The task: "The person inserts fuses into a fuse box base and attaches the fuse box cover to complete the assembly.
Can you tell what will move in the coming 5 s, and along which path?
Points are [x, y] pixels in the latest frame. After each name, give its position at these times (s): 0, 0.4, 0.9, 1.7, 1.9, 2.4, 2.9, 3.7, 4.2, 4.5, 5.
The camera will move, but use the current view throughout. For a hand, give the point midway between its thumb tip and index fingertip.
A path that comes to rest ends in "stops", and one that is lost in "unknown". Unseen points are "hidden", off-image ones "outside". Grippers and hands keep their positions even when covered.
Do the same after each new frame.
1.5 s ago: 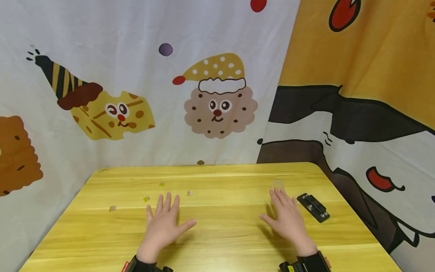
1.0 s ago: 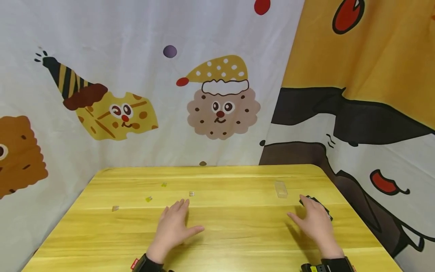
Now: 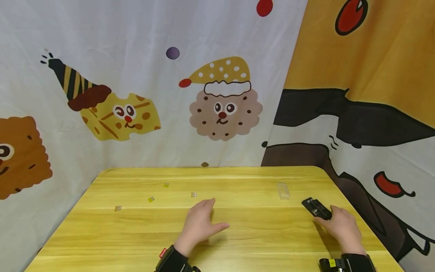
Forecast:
black fuse box base: [318, 210] [318, 210] [317, 210] [290, 208] [281, 207] [256, 210] [240, 216] [227, 216] [225, 213] stops
left hand: [223, 213] [228, 214] [234, 215] [240, 214] [240, 213] [240, 213] [235, 217] [219, 221] [217, 219] stops
right hand: [327, 215] [328, 218] [327, 220] [299, 215] [288, 214] [263, 216] [247, 222] [234, 221] [232, 218] stops

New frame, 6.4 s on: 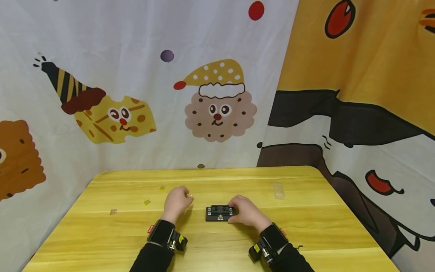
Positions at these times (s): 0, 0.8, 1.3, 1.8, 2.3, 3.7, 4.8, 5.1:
small brown blade fuse: [190, 196] [190, 196] [191, 196] [191, 196] [191, 196] [216, 200] [227, 206] [227, 206]
left hand: [192, 196] [189, 198] [190, 198] [191, 197] [191, 197] [218, 200] [228, 205] [229, 206]

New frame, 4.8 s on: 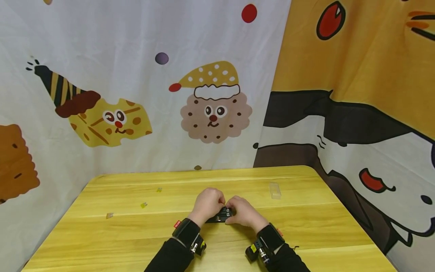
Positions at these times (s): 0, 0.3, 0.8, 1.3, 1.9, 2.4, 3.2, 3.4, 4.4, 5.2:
left hand: [225, 206] [226, 206] [225, 207] [225, 207] [225, 207] [225, 208] [226, 208] [226, 208] [222, 209] [185, 204]

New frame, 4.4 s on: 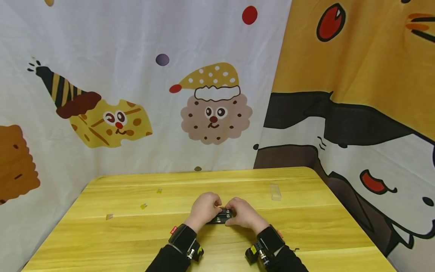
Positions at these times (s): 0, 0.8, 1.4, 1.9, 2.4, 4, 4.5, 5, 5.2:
small brown blade fuse: [109, 216] [109, 216] [109, 216] [109, 216] [109, 216] [112, 215] [113, 215] [114, 214] [118, 212]
left hand: [222, 210] [185, 205] [154, 207] [127, 208] [107, 215] [107, 218] [109, 219] [111, 218] [115, 215]

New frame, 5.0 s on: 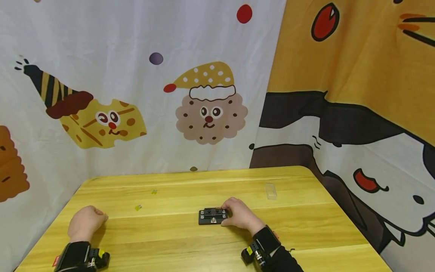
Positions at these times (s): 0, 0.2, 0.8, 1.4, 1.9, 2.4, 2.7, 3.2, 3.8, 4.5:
small brown blade fuse: [107, 217] [112, 214] [135, 206] [161, 205] [183, 206] [199, 208] [205, 207] stops
left hand: [105, 221] [108, 217] [132, 208] [159, 206] [183, 207] [199, 208] [205, 208] [209, 207] stops

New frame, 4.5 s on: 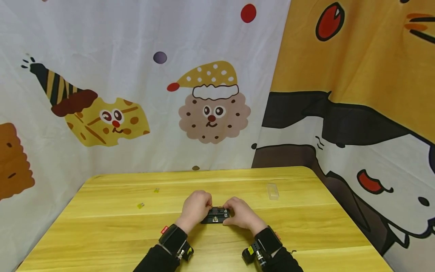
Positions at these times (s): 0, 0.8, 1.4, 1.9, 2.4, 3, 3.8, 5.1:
left hand: [211, 208] [211, 209] [210, 208] [210, 209] [210, 209] [210, 210] [202, 209] [151, 201]

